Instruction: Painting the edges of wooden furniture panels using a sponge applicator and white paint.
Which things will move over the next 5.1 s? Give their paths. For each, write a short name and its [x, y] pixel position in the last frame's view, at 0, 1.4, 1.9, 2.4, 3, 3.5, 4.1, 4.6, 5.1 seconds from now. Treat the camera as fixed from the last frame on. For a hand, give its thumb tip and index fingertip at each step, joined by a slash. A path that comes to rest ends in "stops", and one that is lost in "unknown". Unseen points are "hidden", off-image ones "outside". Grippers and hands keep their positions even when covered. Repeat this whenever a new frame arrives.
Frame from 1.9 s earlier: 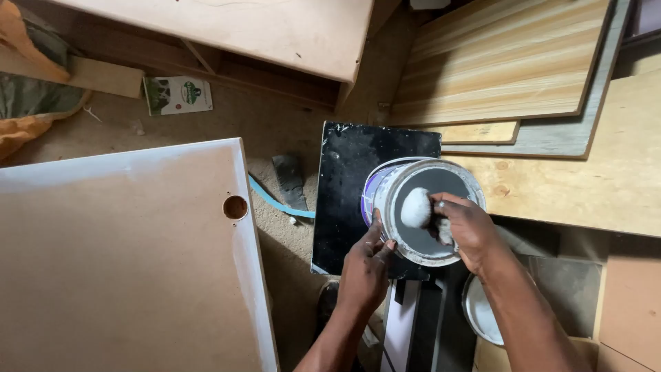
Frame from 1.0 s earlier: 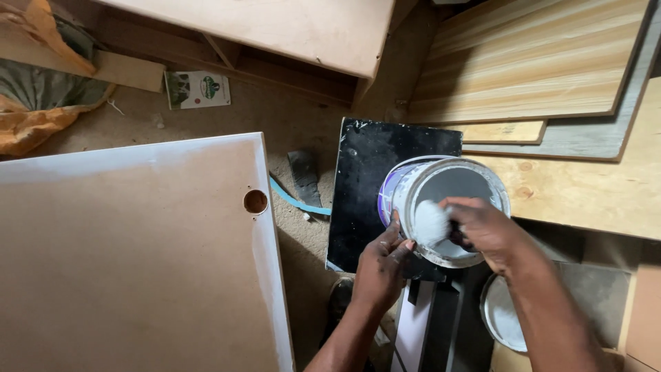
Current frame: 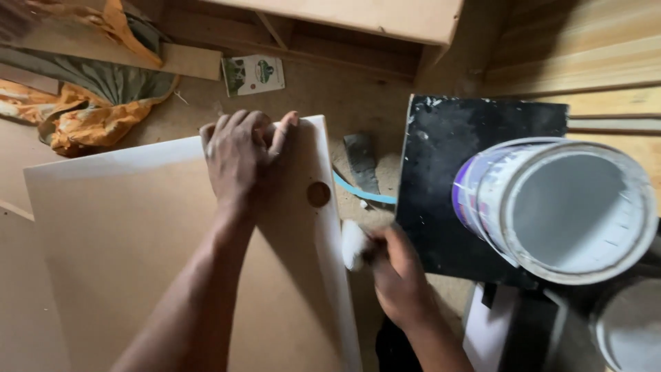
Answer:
white sponge paint applicator: [355, 245] [333, 141] [340, 191] [354, 279] [351, 238] [333, 167] [359, 142] [340, 155] [346, 184]
MDF door panel with hinge holes: [186, 274] [190, 254] [187, 255] [180, 260] [191, 261] [185, 265] [180, 270] [174, 259] [178, 255]
left hand: [294, 117]/[273, 139] [294, 132]/[273, 145] [293, 135]/[271, 147] [297, 142]/[269, 162] [290, 136]/[269, 155] [290, 136]/[266, 156] [279, 134]/[260, 153] [278, 132]/[257, 142] [276, 131]/[257, 142]
right hand: [369, 249]/[363, 242] [321, 154]/[317, 132] [354, 176]/[347, 187] [366, 265]/[365, 275] [369, 248]/[325, 226] [342, 154]/[337, 161] [362, 151]/[351, 134] [334, 154]/[330, 145] [337, 170]/[330, 173]

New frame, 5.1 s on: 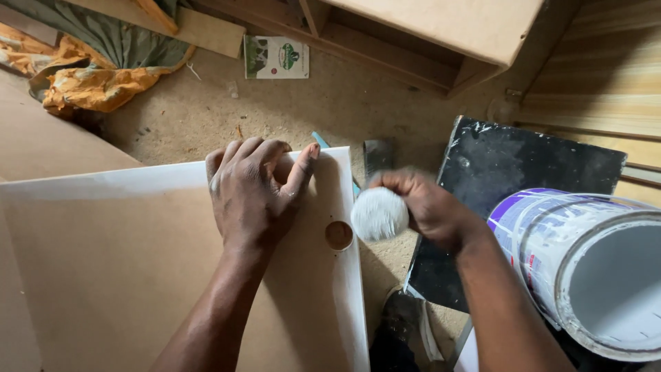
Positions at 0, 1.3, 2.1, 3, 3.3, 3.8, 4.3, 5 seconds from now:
white sponge paint applicator: [379, 215] [380, 192] [375, 188] [596, 251] [594, 254] [590, 259] [609, 293] [597, 311]
MDF door panel with hinge holes: [186, 289] [184, 287] [187, 295] [238, 254] stops
left hand: [314, 151]/[288, 156] [314, 149]/[289, 158] [317, 152]/[294, 167] [532, 342]/[525, 298] [586, 359]/[568, 306] [553, 351]/[553, 304] [555, 367]/[555, 315] outside/[548, 313]
right hand: [371, 198]/[363, 200] [397, 173]/[372, 180] [388, 175]/[366, 170] [613, 264]/[624, 240] [618, 260]/[612, 258] [609, 252]/[602, 266] [622, 262]/[598, 268] [605, 281]/[598, 300]

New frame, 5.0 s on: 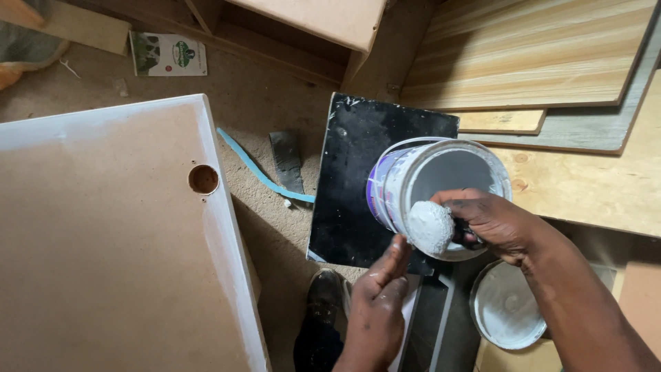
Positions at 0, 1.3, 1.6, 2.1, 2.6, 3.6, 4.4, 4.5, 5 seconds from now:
white sponge paint applicator: [431, 227] [315, 265] [244, 203] [221, 118] [258, 211] [221, 109] [290, 356] [286, 370] [260, 293]
MDF door panel with hinge holes: [119, 253] [47, 286] [42, 280] [43, 276] [45, 276] [51, 293] [50, 312] [53, 311] [56, 308]
left hand: [402, 284]/[402, 239] [164, 252]/[109, 211] [202, 267]/[111, 211] [208, 265]/[114, 211] [205, 263]/[109, 209] [213, 274]/[114, 213] [214, 289]/[150, 218] stops
right hand: [431, 202]/[432, 220] [337, 285]/[323, 250] [255, 192]/[255, 196] [240, 120]/[231, 105] [252, 194]/[238, 199] [227, 102]/[202, 102] [304, 342]/[303, 316] [293, 351]/[289, 351] [272, 281]/[276, 270]

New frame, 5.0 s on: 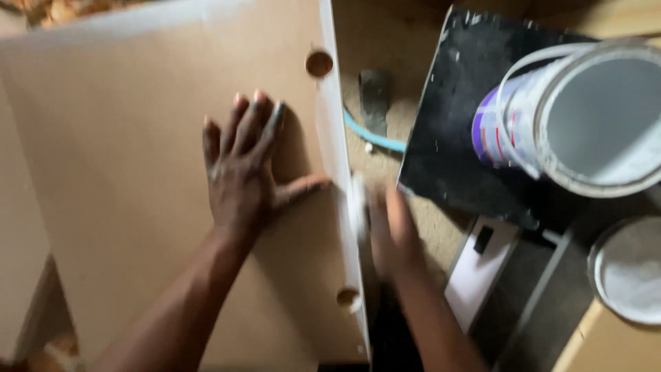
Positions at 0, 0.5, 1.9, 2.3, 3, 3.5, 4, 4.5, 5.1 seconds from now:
white sponge paint applicator: [358, 207] [369, 276] [403, 350] [588, 113] [576, 119] [581, 143] [574, 143] [596, 136] [360, 271]
MDF door panel with hinge holes: [191, 191] [187, 190] [178, 196] [226, 162] [226, 162] [226, 162] [226, 162] [226, 162] [188, 199]
left hand: [325, 180]/[276, 104] [326, 179]/[268, 104] [342, 212]/[278, 156] [539, 271]/[519, 216] [558, 230]/[544, 181] [564, 221]/[544, 162] [565, 224]/[544, 165] [547, 225]/[542, 168] [326, 225]/[259, 172]
right hand: [375, 193]/[373, 191] [380, 263]/[374, 257] [412, 338]/[403, 340] [599, 122]/[605, 100] [617, 106]/[587, 107] [595, 123]/[580, 132] [599, 116]/[576, 132] [611, 115]/[575, 118] [371, 263]/[367, 261]

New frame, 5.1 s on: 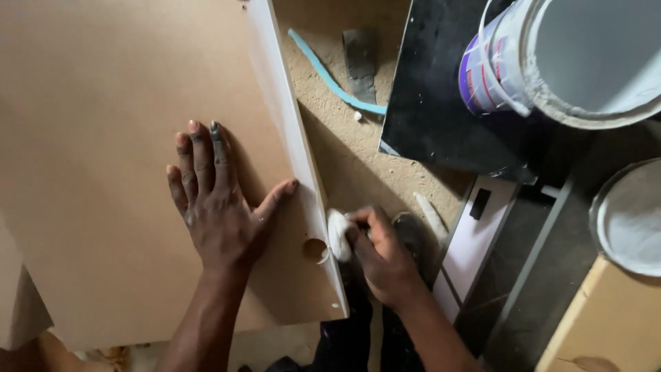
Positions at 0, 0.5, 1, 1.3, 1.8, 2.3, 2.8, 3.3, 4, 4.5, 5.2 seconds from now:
white sponge paint applicator: [340, 236] [349, 279] [303, 114] [355, 299] [324, 150] [365, 278] [336, 132] outside [258, 17] [336, 288] [297, 314]
MDF door panel with hinge holes: [145, 165] [147, 163] [140, 158] [138, 162] [139, 155] [142, 161] [123, 140] [119, 123] [135, 149] [152, 157] [196, 135]
left hand: [292, 183]/[212, 127] [289, 174]/[206, 125] [293, 179]/[211, 125] [294, 178]/[211, 123] [296, 175]/[211, 121] [276, 156]/[212, 128] [257, 106]/[170, 53] [260, 97]/[169, 43] [243, 97]/[174, 50] [239, 94]/[170, 51] [55, 238]/[31, 270]
right hand: [350, 227]/[348, 225] [369, 274]/[361, 261] [312, 108]/[311, 100] [360, 292]/[360, 296] [313, 126]/[302, 146] [360, 267]/[346, 267] [325, 114]/[308, 138] outside [264, 1]/[277, 9] [343, 294]/[345, 287] [308, 317]/[310, 297]

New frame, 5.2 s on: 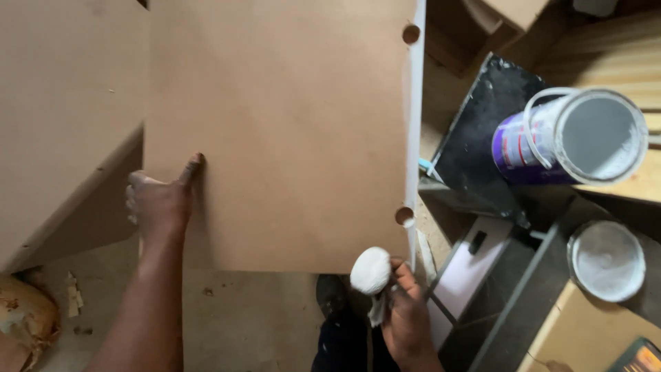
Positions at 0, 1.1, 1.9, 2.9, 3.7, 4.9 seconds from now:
white sponge paint applicator: [371, 272] [492, 146] [575, 146] hidden [578, 142] [566, 141]
MDF door panel with hinge holes: [284, 124] [263, 168] [348, 106] stops
left hand: [200, 155]/[144, 179] [391, 253]/[395, 268] [542, 143]/[536, 147] [550, 131]/[532, 140] [550, 143]/[536, 150] [547, 148]/[538, 151]
right hand: [384, 273]/[382, 261] [495, 155]/[476, 153] [597, 133]/[570, 142] [578, 152]/[580, 153] [596, 128]/[576, 137] [582, 132]/[568, 144]

